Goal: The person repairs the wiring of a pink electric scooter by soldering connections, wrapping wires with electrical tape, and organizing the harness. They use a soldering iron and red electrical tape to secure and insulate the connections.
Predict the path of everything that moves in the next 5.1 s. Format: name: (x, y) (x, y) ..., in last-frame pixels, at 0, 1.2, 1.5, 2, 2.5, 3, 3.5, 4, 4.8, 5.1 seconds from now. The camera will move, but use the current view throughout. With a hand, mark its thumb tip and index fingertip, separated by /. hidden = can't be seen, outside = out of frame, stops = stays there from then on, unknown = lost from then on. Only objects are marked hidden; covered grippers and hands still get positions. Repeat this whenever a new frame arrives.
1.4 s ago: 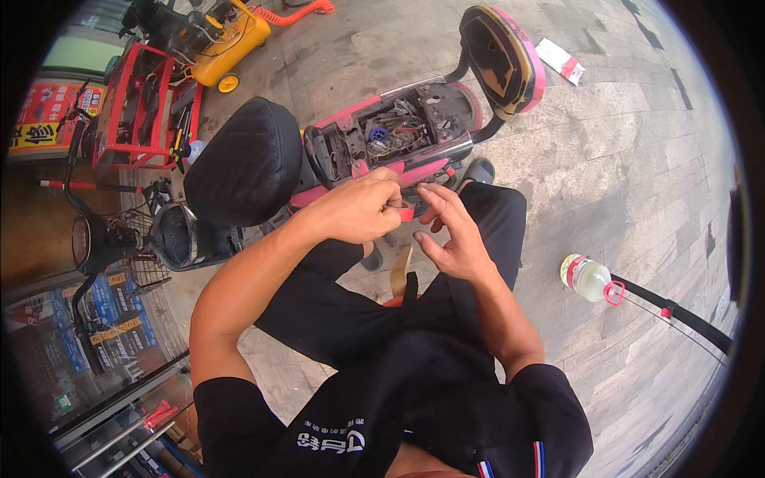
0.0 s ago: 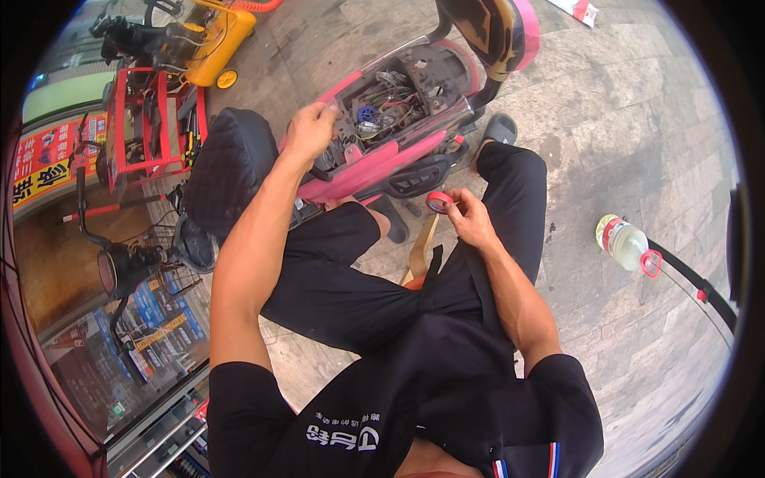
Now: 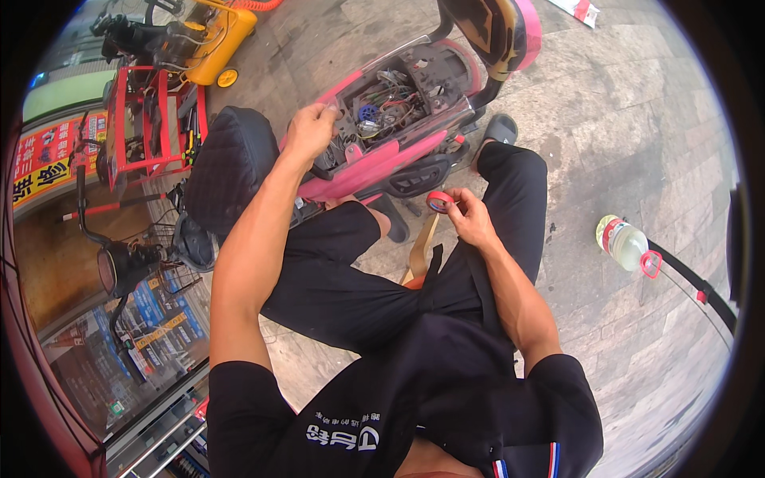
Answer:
red electrical tape roll: (439, 202) (445, 199) (437, 204) (275, 180) (211, 170) stops
left hand: (339, 115)/(338, 118) (331, 129)/(328, 127) (364, 161)/(362, 162) (268, 192)/(273, 179) (213, 197)/(214, 183) (359, 220)/(366, 215) (369, 213)/(375, 209) (365, 189)/(370, 187) (353, 200)/(375, 194) (353, 201)/(377, 193)
right hand: (447, 204)/(444, 195) (452, 200)/(451, 192) (446, 203)/(442, 195) (340, 175)/(330, 154) (343, 151)/(343, 142) (336, 134)/(340, 128) (330, 111)/(329, 119) (327, 109)/(327, 117) (335, 153)/(335, 145) (346, 148)/(341, 140)

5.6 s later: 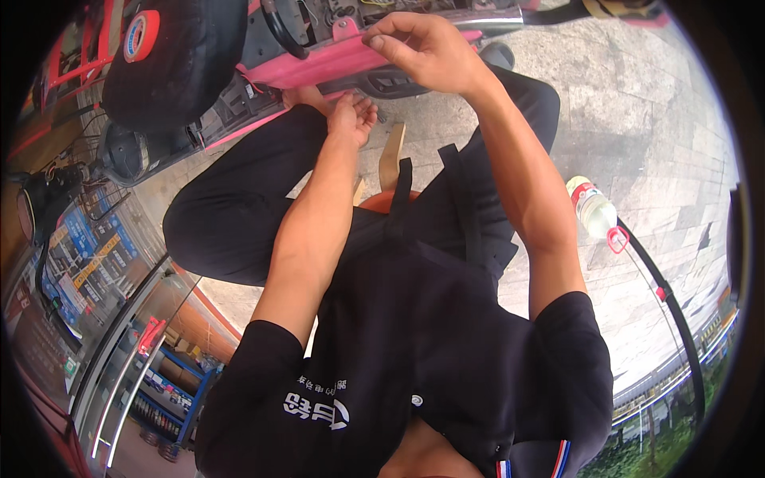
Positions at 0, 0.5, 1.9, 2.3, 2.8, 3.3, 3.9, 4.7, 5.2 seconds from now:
left hand: (347, 91)/(360, 94) (309, 62)/(311, 66) (384, 150)/(386, 152) (381, 153)/(383, 154) (384, 142)/(385, 144) (341, 77)/(356, 71) (342, 67)/(349, 71) (348, 70)/(347, 76) (336, 78)/(343, 79)
right hand: (376, 45)/(372, 43) (417, 78)/(410, 78) (356, 79)/(351, 69) (359, 81)/(354, 70) (361, 89)/(355, 78) (359, 93)/(353, 74) (368, 95)/(361, 82) (388, 76)/(377, 80) (371, 59)/(353, 67)

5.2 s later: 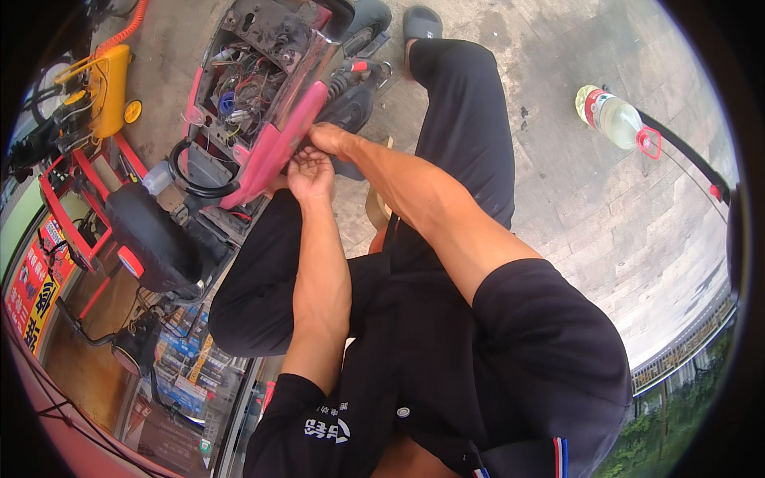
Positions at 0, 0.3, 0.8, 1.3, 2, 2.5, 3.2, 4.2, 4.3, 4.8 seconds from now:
bundle of silver solder wire: hidden hidden hidden hidden hidden hidden (371, 170) (365, 204) (352, 212) (358, 288)
left hand: (291, 155)/(296, 155) (285, 160)/(296, 161) (243, 237)/(254, 232) (224, 285)/(230, 277) (129, 315)/(150, 309) (137, 311)/(158, 308) (161, 321)/(166, 308) (362, 192)/(361, 195) (359, 207)/(357, 211) (364, 286)/(367, 286)
right hand: (303, 126)/(297, 138) (317, 135)/(317, 131) (358, 108)/(358, 98) (370, 161)/(372, 146) (379, 118)/(382, 109) (374, 108)/(376, 104) (375, 166)/(373, 164) (365, 168)/(349, 157) (367, 174)/(346, 166) (362, 174)/(353, 172)

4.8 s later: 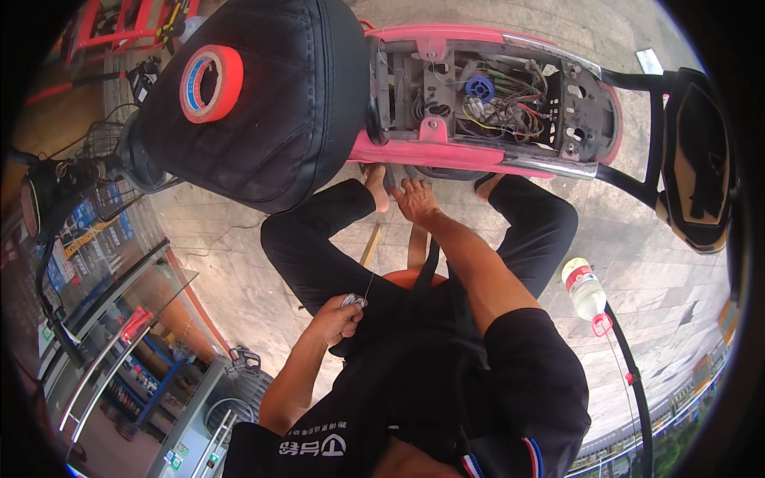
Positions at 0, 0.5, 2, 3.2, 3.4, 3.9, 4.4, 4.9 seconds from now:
bundle of silver solder wire: (353, 302) (296, 369) (418, 331) (433, 326) (441, 319) (435, 279) (451, 318) (434, 280)
left hand: (361, 305)/(363, 306) (301, 374)/(304, 372) (431, 329)/(451, 319) (454, 324)/(448, 312) (461, 322)/(473, 316) (425, 217)/(439, 250) (468, 317)/(454, 314) (452, 265)/(481, 261)
right hand: (402, 200)/(393, 190) (388, 229)/(396, 226) (456, 323)/(457, 314) (464, 339)/(469, 333) (478, 320)/(484, 315) (498, 323)/(506, 309) (490, 329)/(502, 323) (460, 306)/(463, 294)

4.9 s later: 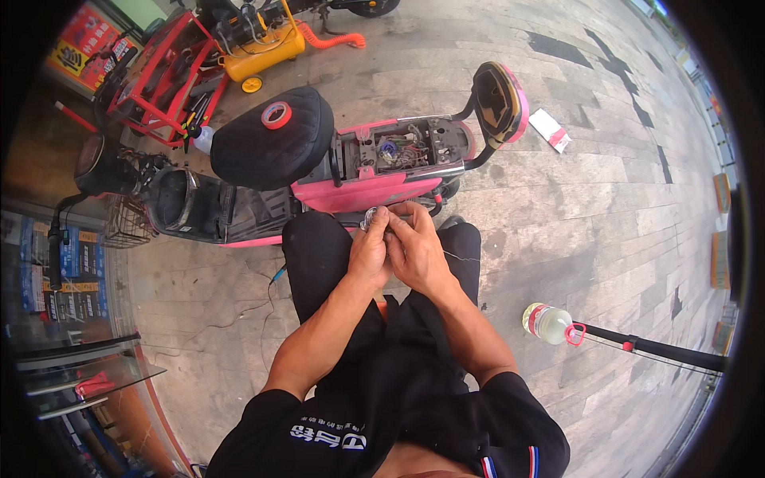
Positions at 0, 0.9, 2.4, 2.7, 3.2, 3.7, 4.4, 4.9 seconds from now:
bundle of silver solder wire: (372, 219) (385, 224) (360, 216) (353, 224) (383, 226) (371, 221) (332, 228) (336, 228)
left hand: (380, 208)/(399, 209) (406, 225)/(410, 233) (373, 205)/(385, 212) (357, 203)/(366, 219) (403, 230)/(396, 238) (376, 214)/(389, 218) (339, 213)/(353, 224) (363, 226)/(362, 234)
right hand: (393, 235)/(389, 213) (427, 210)/(423, 199) (389, 234)/(382, 214) (404, 263)/(388, 247) (420, 243)/(419, 231) (399, 227)/(402, 214) (398, 192)/(394, 186) (402, 140)/(400, 135)

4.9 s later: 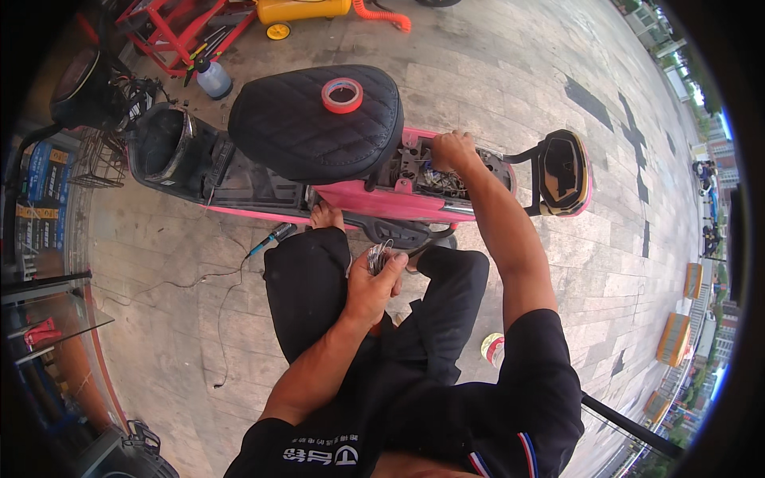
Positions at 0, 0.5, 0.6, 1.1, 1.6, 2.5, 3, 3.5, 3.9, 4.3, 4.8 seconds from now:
red electrical tape roll: (342, 96) (342, 96) (342, 96) (342, 96) (342, 96) (361, 78) (486, 167) (490, 239) (490, 254) (498, 247) (479, 232)
bundle of silver solder wire: (378, 257) (378, 257) (375, 256) (402, 263) (320, 220) (317, 75) (339, 109) stops
small blue plastic spool: (435, 156) (437, 146) (437, 144) (429, 258) (350, 189) (334, 115) (328, 89) stops
left hand: (401, 256)/(396, 263) (399, 256)/(394, 262) (396, 254)/(390, 260) (429, 264)/(403, 243) (346, 201)/(357, 197) (306, 82)/(298, 71) (351, 135)/(322, 67) (479, 231)/(475, 214) (475, 261)/(487, 240) (479, 251)/(487, 234) (470, 239)/(482, 223)
right hand: (442, 156)/(439, 149) (441, 150)/(439, 146) (446, 142)/(445, 139) (442, 256)/(444, 246) (367, 204)/(370, 201) (369, 97)/(367, 81) (479, 184)/(485, 171) (507, 244)/(485, 223) (486, 259)/(492, 236) (488, 247)/(489, 232) (472, 239)/(478, 221)

